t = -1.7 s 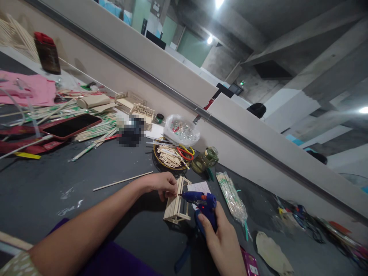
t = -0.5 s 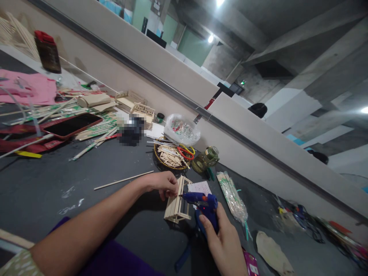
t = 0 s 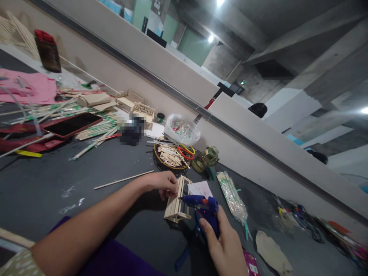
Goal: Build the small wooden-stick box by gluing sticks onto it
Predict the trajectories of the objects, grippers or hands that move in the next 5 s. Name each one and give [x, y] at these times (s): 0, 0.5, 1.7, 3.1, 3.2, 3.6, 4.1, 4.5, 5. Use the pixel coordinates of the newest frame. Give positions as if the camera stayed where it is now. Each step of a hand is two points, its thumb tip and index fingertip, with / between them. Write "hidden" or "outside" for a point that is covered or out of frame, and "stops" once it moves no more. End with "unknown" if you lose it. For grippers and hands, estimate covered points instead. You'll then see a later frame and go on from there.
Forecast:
blue hot glue gun: [207, 208] [208, 211] [209, 213] [208, 217] [207, 218] [210, 222] [234, 224] [224, 205] [222, 207]
small wooden-stick box with slatted top: [178, 200] [178, 200] [178, 200] [178, 201] [178, 201] [178, 201] [180, 201] [185, 203] [186, 204]
left hand: [177, 194]/[176, 196] [177, 194]/[176, 196] [177, 194]/[177, 196] [177, 194]/[177, 197] [178, 194]/[177, 196] [178, 194]/[176, 196] [177, 195]/[175, 199] [183, 220]/[171, 223] [185, 216]/[173, 221]
right hand: [205, 219]/[209, 203] [206, 225]/[212, 207] [207, 228]/[213, 210] [208, 232]/[212, 216] [208, 232]/[210, 216] [208, 239]/[212, 220] [230, 238]/[228, 224] [222, 210]/[219, 211] [220, 212]/[217, 210]

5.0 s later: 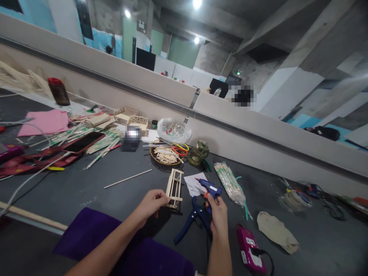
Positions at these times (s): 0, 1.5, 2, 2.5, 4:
blue hot glue gun: [211, 190] [193, 201] stops
right hand: [208, 194]/[208, 194] [192, 211]/[192, 201] stops

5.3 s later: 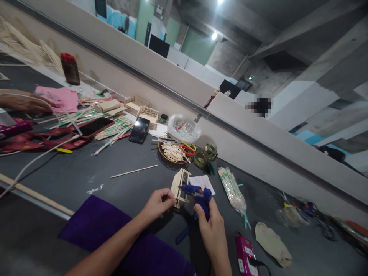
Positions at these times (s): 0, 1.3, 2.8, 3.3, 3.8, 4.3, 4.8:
blue hot glue gun: [201, 195] [200, 182] [224, 189] [217, 197] [219, 200] stops
small wooden-stick box with slatted top: [181, 188] [180, 188] [179, 190] [179, 190] [179, 190] [179, 182] [176, 180]
left hand: [177, 200]/[173, 203] [177, 201]/[173, 204] [170, 190]/[167, 193] [167, 186]/[166, 185] [174, 165]/[177, 168] [168, 163]/[172, 170] [168, 165]/[168, 170]
right hand: [199, 204]/[202, 192] [198, 189]/[200, 180] [223, 191]/[223, 194] [221, 202]/[222, 203] [172, 217]/[175, 202] [188, 197]/[187, 185] [194, 187]/[193, 182]

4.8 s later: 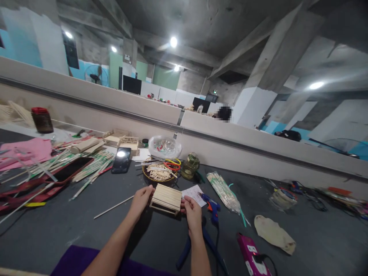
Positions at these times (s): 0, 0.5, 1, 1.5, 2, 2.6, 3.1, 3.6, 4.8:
left hand: [154, 186]/[156, 192] [158, 193]/[157, 187] [158, 194]/[158, 187] [158, 194]/[158, 188] [159, 186]/[158, 185] stops

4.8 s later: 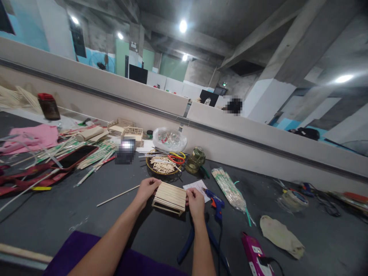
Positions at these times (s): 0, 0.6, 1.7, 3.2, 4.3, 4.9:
small wooden-stick box with slatted top: [170, 198] [170, 198] [170, 199] [170, 186] [168, 198] [168, 197]
left hand: [163, 181]/[161, 185] [163, 181]/[161, 185] [163, 181]/[161, 186] [163, 179]/[160, 169] [163, 180]/[160, 178] unknown
right hand: [188, 191]/[185, 194] [187, 191]/[185, 194] [187, 191]/[185, 194] [186, 192]/[191, 182] [189, 191]/[191, 188] [196, 191]/[196, 199]

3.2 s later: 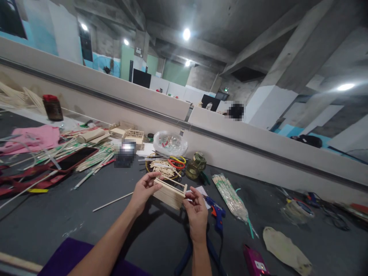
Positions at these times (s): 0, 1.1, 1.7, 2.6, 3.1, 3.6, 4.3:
small wooden-stick box with slatted top: [170, 192] [167, 204] stops
left hand: [162, 185]/[160, 174] [162, 186]/[159, 184] unknown
right hand: [186, 200]/[191, 189] [189, 198]/[191, 195] [196, 199]/[195, 207] [197, 196]/[195, 205] [196, 196]/[195, 205] [199, 197]/[193, 205] [198, 197]/[191, 204]

